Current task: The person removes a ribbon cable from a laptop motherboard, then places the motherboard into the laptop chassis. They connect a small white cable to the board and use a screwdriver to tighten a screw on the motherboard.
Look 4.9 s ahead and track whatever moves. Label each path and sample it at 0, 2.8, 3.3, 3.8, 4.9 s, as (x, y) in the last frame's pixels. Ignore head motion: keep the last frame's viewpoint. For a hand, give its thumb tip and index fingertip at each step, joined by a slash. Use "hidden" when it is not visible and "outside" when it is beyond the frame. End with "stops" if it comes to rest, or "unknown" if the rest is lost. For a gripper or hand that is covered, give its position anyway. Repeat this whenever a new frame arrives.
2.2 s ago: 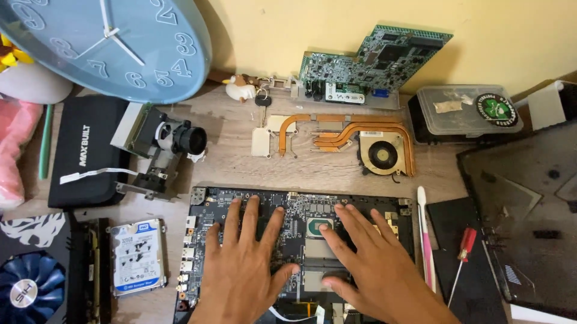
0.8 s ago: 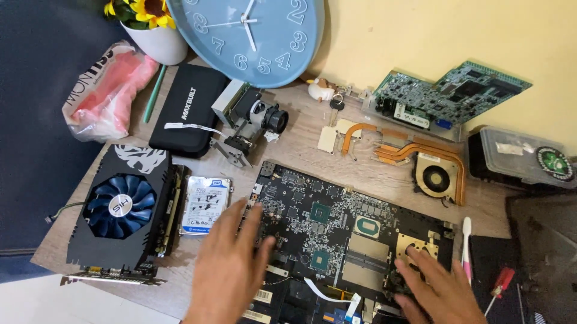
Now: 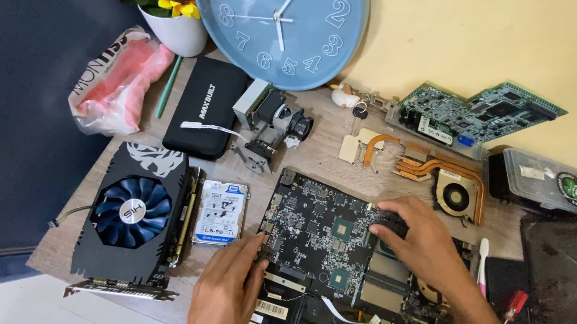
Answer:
black laptop motherboard: (359, 254) hidden hidden hidden (322, 269)
small white-labelled Wi-Fi card with antenna wires: hidden (352, 218) (353, 219) (353, 220) (362, 164)
right hand: (374, 228)/(377, 206) (346, 200)/(336, 196) (348, 227)/(356, 221) (348, 213)/(329, 209) (352, 154)/(339, 150)

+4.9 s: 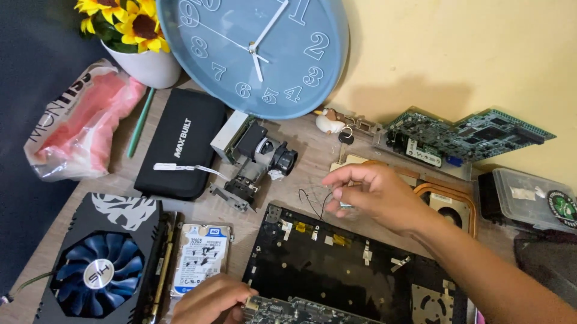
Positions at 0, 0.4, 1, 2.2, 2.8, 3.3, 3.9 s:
black laptop motherboard: (311, 317) (315, 315) (312, 319) outside outside (350, 317) (357, 298)
small white-labelled Wi-Fi card with antenna wires: (346, 203) (351, 203) (357, 202) (351, 252) (350, 253) (347, 222) hidden
left hand: outside/(260, 291) (244, 316)/(256, 290) (246, 316)/(259, 294) (231, 316)/(221, 313) (226, 320)/(231, 307) (235, 294)/(250, 265) (252, 270)/(259, 244)
right hand: (336, 193)/(322, 188) (311, 215)/(301, 207) (348, 190)/(344, 192) (404, 227)/(403, 232) (346, 276)/(339, 256) (333, 217)/(329, 212) (344, 230)/(335, 221)

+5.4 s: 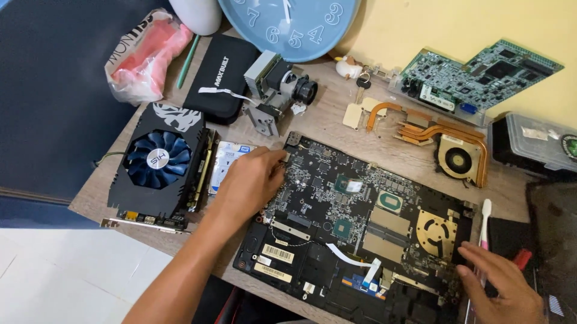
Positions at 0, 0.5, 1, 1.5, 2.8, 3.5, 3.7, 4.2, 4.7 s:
black laptop motherboard: (362, 209) (365, 212) (351, 212) (342, 211) (363, 203) stops
small white-labelled Wi-Fi card with antenna wires: (353, 186) (353, 186) (353, 186) (353, 186) hidden (352, 128) (341, 134) (317, 145) (311, 149)
left hand: (277, 171)/(283, 161) (281, 174)/(286, 158) (343, 230)/(353, 209) (377, 268)/(384, 238) (372, 240)/(370, 209) (333, 170)/(344, 156) (331, 134)/(332, 115) (311, 147)/(315, 139) (306, 153)/(309, 147)
right hand: (460, 265)/(459, 245) (448, 269)/(447, 251) (470, 280)/(471, 264) (464, 278)/(462, 269) (354, 151)/(345, 142) (347, 135)/(340, 124) (346, 139)/(334, 132) (344, 144)/(335, 133) (344, 147)/(334, 142)

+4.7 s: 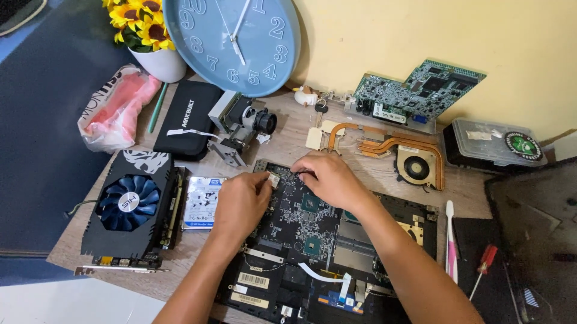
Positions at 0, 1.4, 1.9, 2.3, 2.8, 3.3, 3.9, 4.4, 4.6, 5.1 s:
left hand: (267, 184)/(270, 179) (272, 187)/(271, 179) (275, 189)/(272, 180) (277, 187)/(276, 179) (281, 186)/(281, 179) (281, 185)/(281, 180) (280, 186)/(281, 181) (281, 186)/(279, 182) (280, 188)/(277, 184) (266, 194)/(270, 184)
right hand: (301, 175)/(292, 171) (321, 174)/(309, 171) (302, 176)/(292, 172) (303, 175)/(294, 171) (302, 176)/(294, 172) (302, 176)/(293, 172) (302, 176)/(293, 172) (301, 176)/(292, 173) (301, 176)/(289, 171) (303, 179)/(286, 177)

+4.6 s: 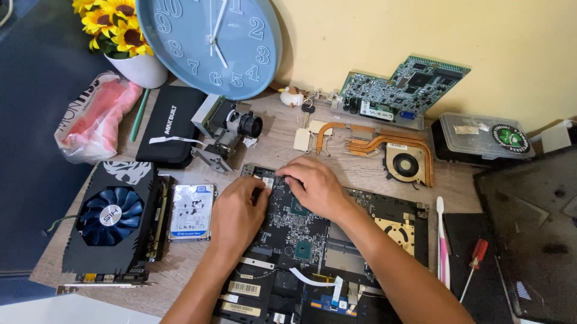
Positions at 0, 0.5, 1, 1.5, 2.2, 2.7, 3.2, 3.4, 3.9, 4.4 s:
left hand: (267, 190)/(264, 187) (253, 198)/(256, 188) (250, 198)/(258, 190) (249, 202)/(258, 190) (254, 194)/(260, 191) (245, 198)/(258, 190) (243, 201)/(258, 189) (245, 202)/(255, 190) (246, 204)/(255, 192) (253, 205)/(255, 191)
right hand: (288, 178)/(276, 173) (290, 181)/(272, 179) (286, 182)/(269, 182) (277, 185)/(274, 191) (285, 201)/(265, 200) (286, 203)/(270, 201) (268, 199)/(264, 200) (271, 201)/(267, 202) (277, 200)/(276, 201) (295, 203)/(277, 195)

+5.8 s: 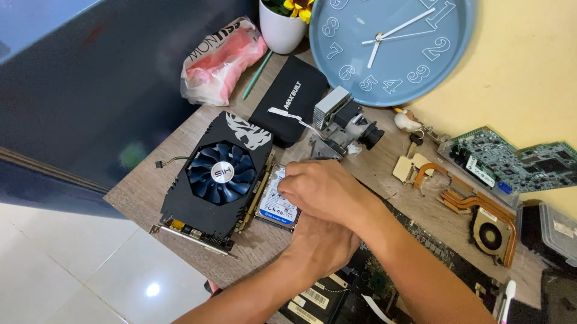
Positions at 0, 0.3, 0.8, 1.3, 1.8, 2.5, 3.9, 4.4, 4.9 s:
tiny black screw: hidden hidden hidden hidden hidden (424, 229) hidden hidden outside
left hand: (356, 231)/(341, 228) (352, 231)/(346, 229) (353, 231)/(361, 201) (343, 222)/(359, 203) (342, 223)/(357, 204) (358, 210)/(365, 206) outside outside outside
right hand: (282, 191)/(291, 198) (280, 192)/(290, 196) (373, 192)/(376, 200) (370, 207)/(373, 208) (369, 205)/(373, 212) (426, 224)/(421, 221) outside outside outside

